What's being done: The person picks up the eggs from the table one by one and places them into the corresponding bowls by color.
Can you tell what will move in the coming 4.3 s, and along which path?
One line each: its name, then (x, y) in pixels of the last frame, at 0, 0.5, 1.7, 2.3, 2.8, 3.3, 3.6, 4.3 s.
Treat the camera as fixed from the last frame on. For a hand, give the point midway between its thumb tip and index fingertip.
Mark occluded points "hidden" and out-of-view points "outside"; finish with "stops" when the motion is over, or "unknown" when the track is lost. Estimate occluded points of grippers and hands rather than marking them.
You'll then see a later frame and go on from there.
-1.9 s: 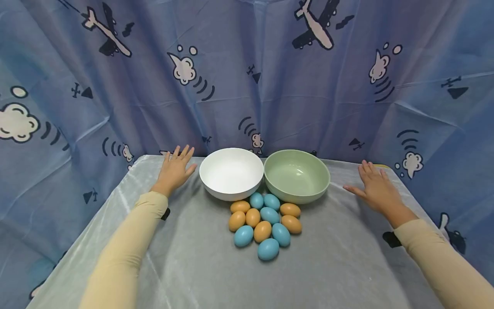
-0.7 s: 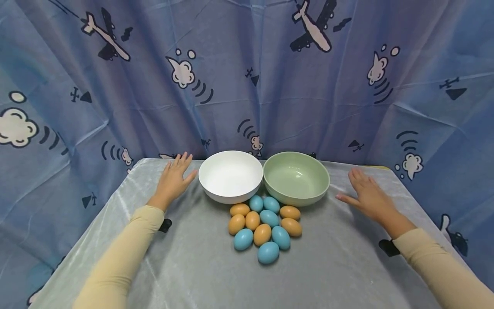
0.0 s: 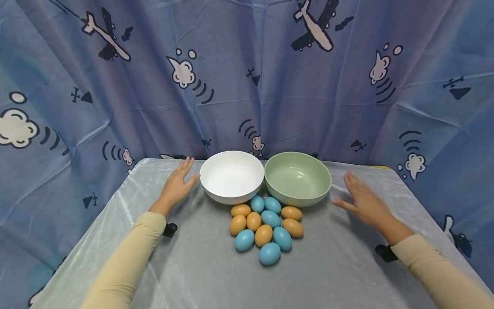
left hand: (206, 166) (205, 165) (207, 170) (207, 173) stops
right hand: (345, 188) (342, 191) (334, 198) (330, 205) (327, 205) (324, 208) (322, 210) (316, 213)

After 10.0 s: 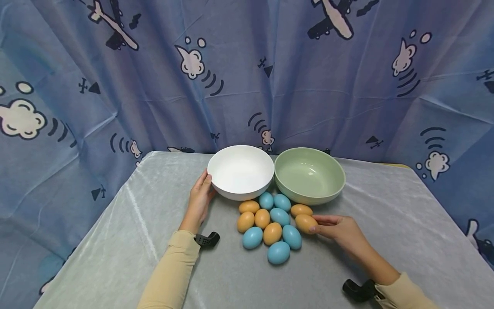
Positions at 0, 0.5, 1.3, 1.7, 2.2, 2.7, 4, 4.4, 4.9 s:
orange egg: (306, 224) (303, 222) (297, 213) (293, 208) (289, 202) (285, 197) (268, 182) (265, 177) (260, 174)
right hand: (318, 221) (314, 220) (308, 210) (303, 206) (300, 199) (296, 193) (279, 180) (276, 174) (271, 171)

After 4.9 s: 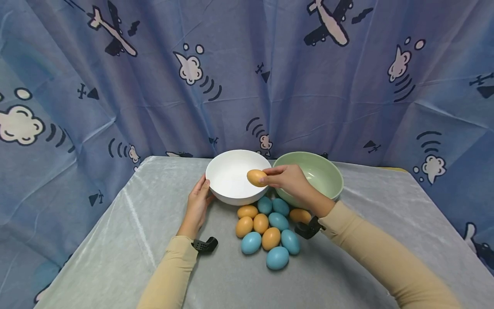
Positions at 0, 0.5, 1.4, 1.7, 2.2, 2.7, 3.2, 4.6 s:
orange egg: (258, 178) (253, 173) (243, 171) (242, 166) (239, 171) (236, 173) (235, 177) (235, 184)
right hand: (269, 175) (265, 170) (255, 168) (252, 164) (249, 169) (247, 171) (246, 175) (244, 182)

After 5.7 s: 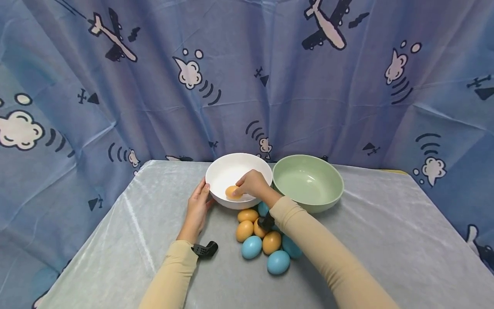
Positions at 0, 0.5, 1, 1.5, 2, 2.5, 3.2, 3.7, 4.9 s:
right hand: (243, 191) (243, 191) (242, 191) (243, 190) (243, 187) (247, 177) (269, 194) (289, 205) (305, 231)

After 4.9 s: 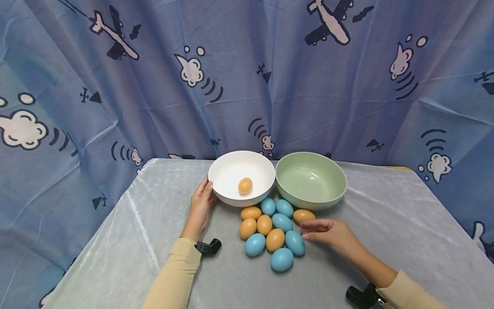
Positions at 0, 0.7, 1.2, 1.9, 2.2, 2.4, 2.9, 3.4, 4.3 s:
blue egg: (295, 243) (295, 243) (295, 243) (295, 242) (295, 243) (295, 242) (298, 237) (299, 227) (303, 215)
right hand: (309, 229) (307, 235) (304, 238) (303, 240) (303, 239) (303, 239) (306, 234) (308, 222) (312, 209)

